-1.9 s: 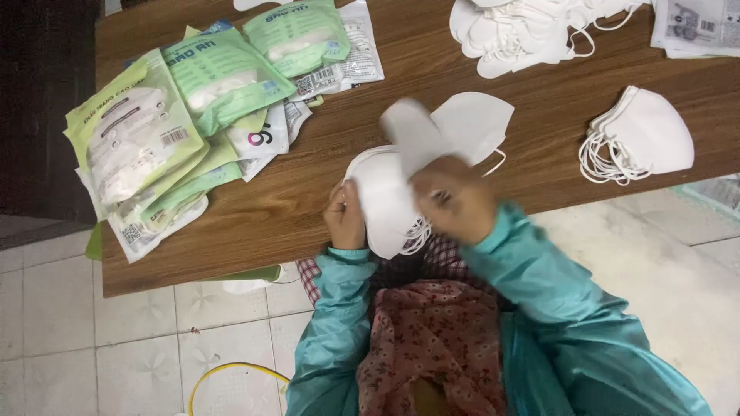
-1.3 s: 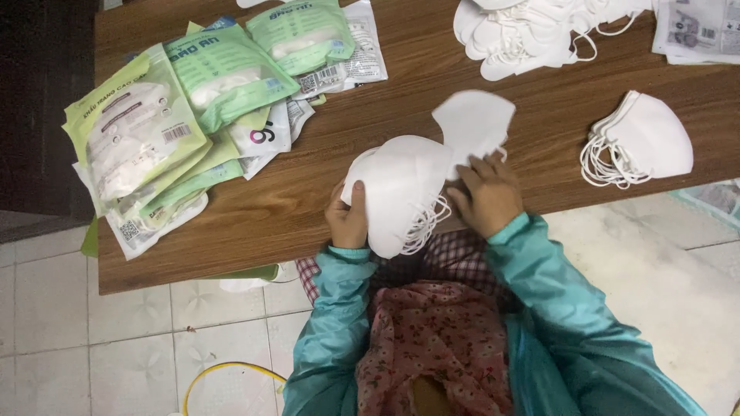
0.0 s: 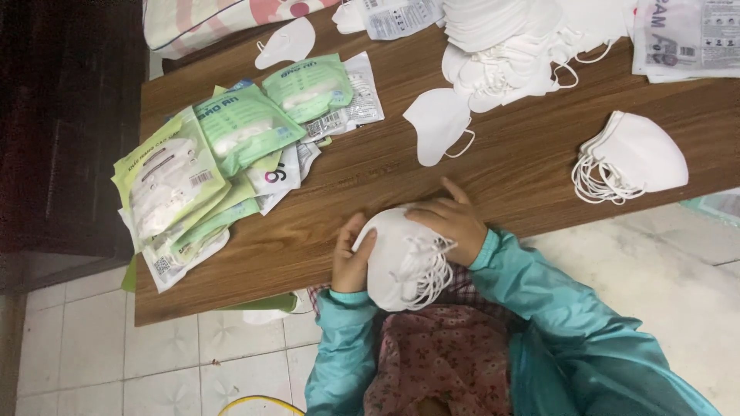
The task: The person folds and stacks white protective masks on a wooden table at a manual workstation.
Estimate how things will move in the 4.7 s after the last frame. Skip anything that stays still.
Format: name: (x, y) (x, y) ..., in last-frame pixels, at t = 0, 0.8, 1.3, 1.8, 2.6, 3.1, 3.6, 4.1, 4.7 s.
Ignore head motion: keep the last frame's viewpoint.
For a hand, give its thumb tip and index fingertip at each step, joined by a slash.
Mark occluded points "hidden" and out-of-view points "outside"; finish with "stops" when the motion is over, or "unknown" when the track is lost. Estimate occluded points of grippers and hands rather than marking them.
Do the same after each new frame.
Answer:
stack of white folded masks: (405, 259) (384, 243) (389, 249) (376, 242) (391, 243) (389, 239) (391, 241) (383, 231) (370, 210)
left hand: (373, 228)/(359, 216) (348, 236)/(361, 224) (349, 236)/(362, 224) (344, 237)/(359, 226) (358, 229)/(374, 219) (360, 223)/(378, 215) (362, 220)/(383, 213) (362, 237)/(363, 226) (347, 216)/(358, 201)
right hand: (415, 242)/(407, 214) (400, 245)/(397, 215) (399, 209)/(388, 200) (391, 244)/(392, 192) (392, 237)/(401, 183) (390, 225)/(396, 189) (408, 208)/(394, 197) (403, 247)/(398, 210) (417, 213)/(410, 196)

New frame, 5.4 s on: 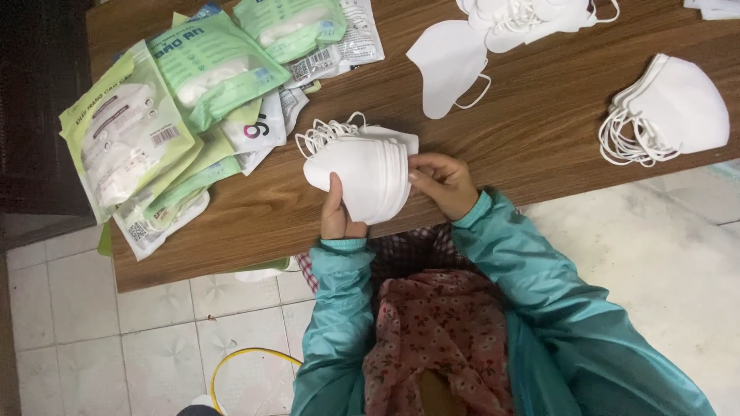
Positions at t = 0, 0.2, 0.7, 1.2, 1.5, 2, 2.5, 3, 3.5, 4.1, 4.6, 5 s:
stack of white folded masks: (361, 171) (361, 170) (379, 173) (364, 160) (361, 159) (366, 167) stops
left hand: (331, 177)/(348, 160) (333, 178)/(353, 160) (368, 194)/(361, 173) (339, 178)/(369, 166) (337, 177)/(366, 167) (342, 178)/(364, 162) (341, 183)/(360, 164) (341, 181)/(364, 164) stops
right hand: (410, 175)/(408, 161) (413, 176)/(413, 157) (424, 165)/(431, 130) (421, 177)/(426, 132) (414, 178)/(420, 138) (419, 171)/(414, 156) (408, 193)/(411, 163) (415, 184)/(432, 136) (422, 185)/(420, 158) (417, 182)/(415, 153) (420, 188)/(417, 165) (415, 190)/(416, 164)

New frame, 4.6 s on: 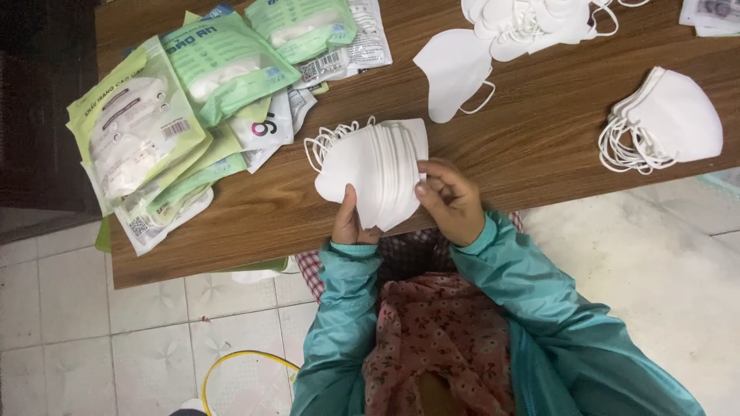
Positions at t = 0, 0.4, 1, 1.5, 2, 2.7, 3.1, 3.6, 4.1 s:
left hand: (344, 184)/(370, 168) (345, 182)/(371, 169) (347, 184)/(369, 167) (347, 185)/(368, 169) (346, 183)/(371, 166) (349, 176)/(376, 169) (350, 177)/(375, 167) (352, 181)/(370, 171) (364, 192)/(366, 170)

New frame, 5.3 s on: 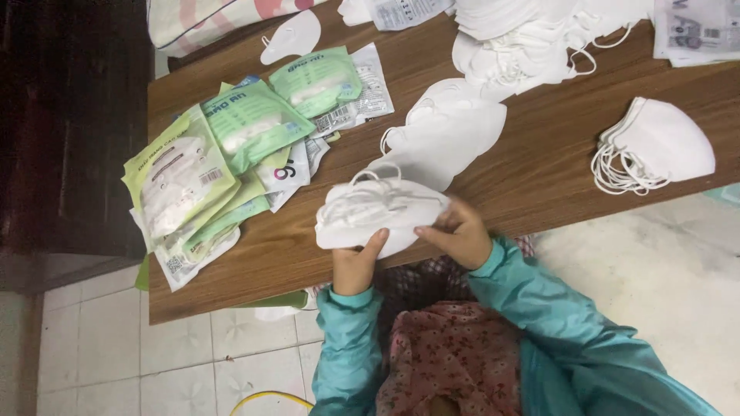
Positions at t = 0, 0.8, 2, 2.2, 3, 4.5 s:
stack of white folded masks: (379, 215) (384, 227) (370, 218) (369, 223) (365, 222) (370, 216)
left hand: (389, 234)/(369, 215) (399, 234)/(373, 211) (398, 228)/(396, 233) (402, 237)/(397, 244) (401, 239)/(394, 235) (387, 238)/(373, 220)
right hand: (417, 235)/(429, 208) (409, 229)/(411, 189) (427, 223)/(421, 207) (427, 222)/(417, 213) (425, 219)/(422, 211) (399, 248)/(385, 242)

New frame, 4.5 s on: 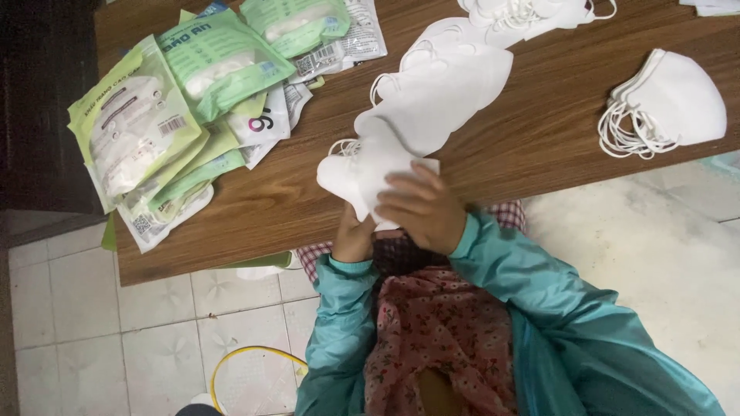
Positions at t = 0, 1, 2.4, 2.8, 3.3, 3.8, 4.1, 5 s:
stack of white folded masks: (361, 180) (375, 182) (394, 184) (387, 185) (394, 189) (385, 194) (321, 176) (324, 189)
single white mask: (388, 162) (429, 136) (417, 93) stops
left hand: (380, 204)/(364, 184) (373, 202)/(370, 179) (377, 217)/(376, 193) (411, 206)/(368, 174) (401, 215)/(365, 178) (382, 217)/(379, 203) (341, 193)/(335, 193) (351, 202)/(361, 214)
right hand: (395, 218)/(378, 211) (485, 143)/(484, 132) (403, 209)/(427, 136) (397, 213)/(405, 148) (403, 214)/(427, 144) (398, 206)/(408, 153) (411, 188)/(408, 157) (666, 16)/outside

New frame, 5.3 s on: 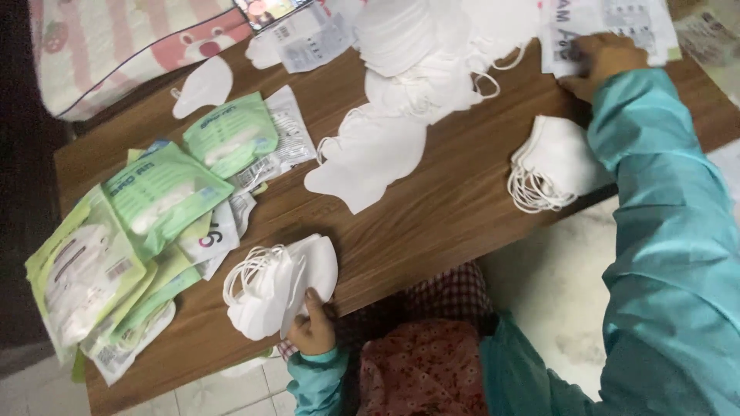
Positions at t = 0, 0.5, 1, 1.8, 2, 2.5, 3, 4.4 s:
stack of white folded masks: (282, 284) (292, 278) (261, 289) (375, 240) (438, 199) (437, 200) (390, 228) (367, 278)
9A mask plastic pouch: (604, 29) (619, 29) (446, 165) (314, 251) (337, 236) (307, 271) (304, 266) (314, 278)
left hand: (310, 295)/(320, 302) (315, 289)/(325, 291) (291, 288)/(299, 303) (352, 293)/(338, 277) (366, 276)/(341, 251) (314, 289)/(303, 279) (345, 269)/(332, 249) (325, 293)/(326, 280)
right hand: (569, 82)/(575, 45) (586, 90)/(573, 80) (432, 162)/(422, 111) (377, 249)/(394, 220) (444, 213)/(459, 193) (446, 213)/(454, 197) (399, 241)/(406, 211) (373, 283)/(374, 277)

